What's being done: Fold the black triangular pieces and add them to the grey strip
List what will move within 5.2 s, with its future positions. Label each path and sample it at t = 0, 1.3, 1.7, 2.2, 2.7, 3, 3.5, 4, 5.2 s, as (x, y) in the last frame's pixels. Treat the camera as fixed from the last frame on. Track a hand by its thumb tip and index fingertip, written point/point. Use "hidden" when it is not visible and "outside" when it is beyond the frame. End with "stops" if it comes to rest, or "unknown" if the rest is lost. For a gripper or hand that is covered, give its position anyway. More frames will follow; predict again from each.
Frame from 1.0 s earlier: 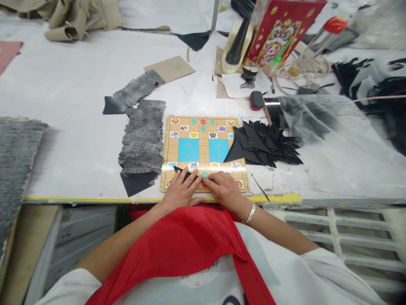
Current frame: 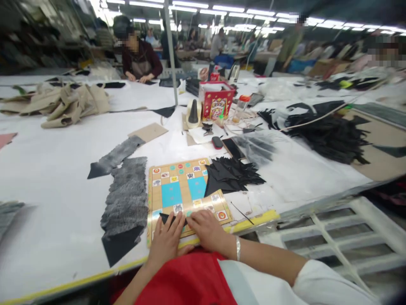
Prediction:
black triangular fabric piece: (173, 220) (209, 184) stops
black triangular fabric piece: (119, 247) (119, 247) (112, 245) (112, 245) (154, 179) (166, 212) (174, 210) stops
left hand: (189, 240)/(187, 216) (116, 260)/(114, 250) (112, 257)/(115, 258) (109, 261)/(113, 254) (120, 247)/(113, 237) (110, 252)/(97, 244) (170, 220)/(169, 213) (172, 222)/(170, 215) (170, 216)/(166, 204)
right hand: (193, 229)/(189, 219) (175, 203)/(171, 199) (122, 244)/(125, 244) (122, 233)/(125, 234) (157, 184)/(159, 185) (169, 223)/(174, 219) (173, 207)/(175, 202) (173, 207)/(174, 207) (174, 210)/(168, 204)

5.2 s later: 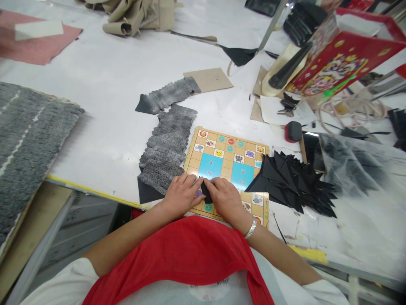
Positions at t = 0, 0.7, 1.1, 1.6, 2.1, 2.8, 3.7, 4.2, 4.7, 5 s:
black triangular fabric piece: (206, 191) (211, 193) (213, 194) (215, 194) (216, 194) (215, 194) (215, 195) (215, 199) (272, 184) (259, 184)
left hand: (203, 194)/(202, 178) (205, 195)/(209, 180) (211, 201)/(210, 184) (214, 211)/(216, 187) (221, 215)/(220, 189) (222, 220)/(225, 194) (218, 215)/(219, 190) (215, 214)/(213, 186) (180, 223)/(182, 207) (138, 210)/(141, 202)
right hand: (209, 190)/(204, 179) (221, 196)/(215, 187) (224, 201)/(219, 191) (230, 205)/(224, 195) (230, 206)/(226, 197) (236, 207)/(230, 198) (231, 211)/(226, 198) (235, 216)/(232, 207) (281, 187)/(277, 189) (168, 202)/(170, 198)

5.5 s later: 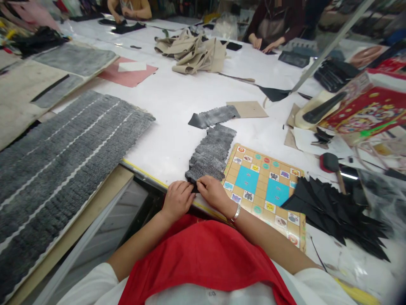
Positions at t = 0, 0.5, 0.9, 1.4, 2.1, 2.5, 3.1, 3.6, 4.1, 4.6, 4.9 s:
black triangular fabric piece: (194, 186) (243, 201) (242, 203) (241, 204) (241, 206) (243, 208) (249, 209) (250, 210) (249, 205) stops
left hand: (193, 194)/(194, 187) (204, 196)/(205, 187) (236, 207)/(239, 201) (234, 207)/(238, 200) (236, 206)/(237, 195) (238, 207)/(243, 195) (245, 215)/(246, 200) (248, 227)/(246, 201) (256, 231)/(257, 209) (254, 235)/(258, 211) (252, 234)/(258, 211)
right hand: (198, 183)/(196, 187) (258, 212)/(252, 207) (243, 198)/(246, 195) (245, 202)/(240, 196) (243, 206)/(239, 199) (242, 205)/(240, 202) (259, 215)/(251, 207) (262, 220)/(256, 211) (263, 223)/(259, 214) (270, 224)/(264, 214) (267, 228)/(261, 217)

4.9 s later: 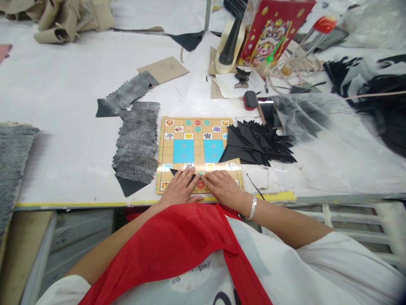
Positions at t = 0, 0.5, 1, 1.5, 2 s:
black triangular fabric piece: (186, 176) (188, 178) (185, 184) (207, 163) (212, 155)
left hand: (200, 198)/(199, 175) (197, 198)/(193, 173) (187, 195)/(180, 172) (175, 199)/(166, 181) (124, 194)/(129, 193)
right hand: (207, 187)/(201, 179) (205, 190)/(200, 180) (206, 190)/(198, 181) (226, 162)/(226, 164) (132, 197)/(135, 193)

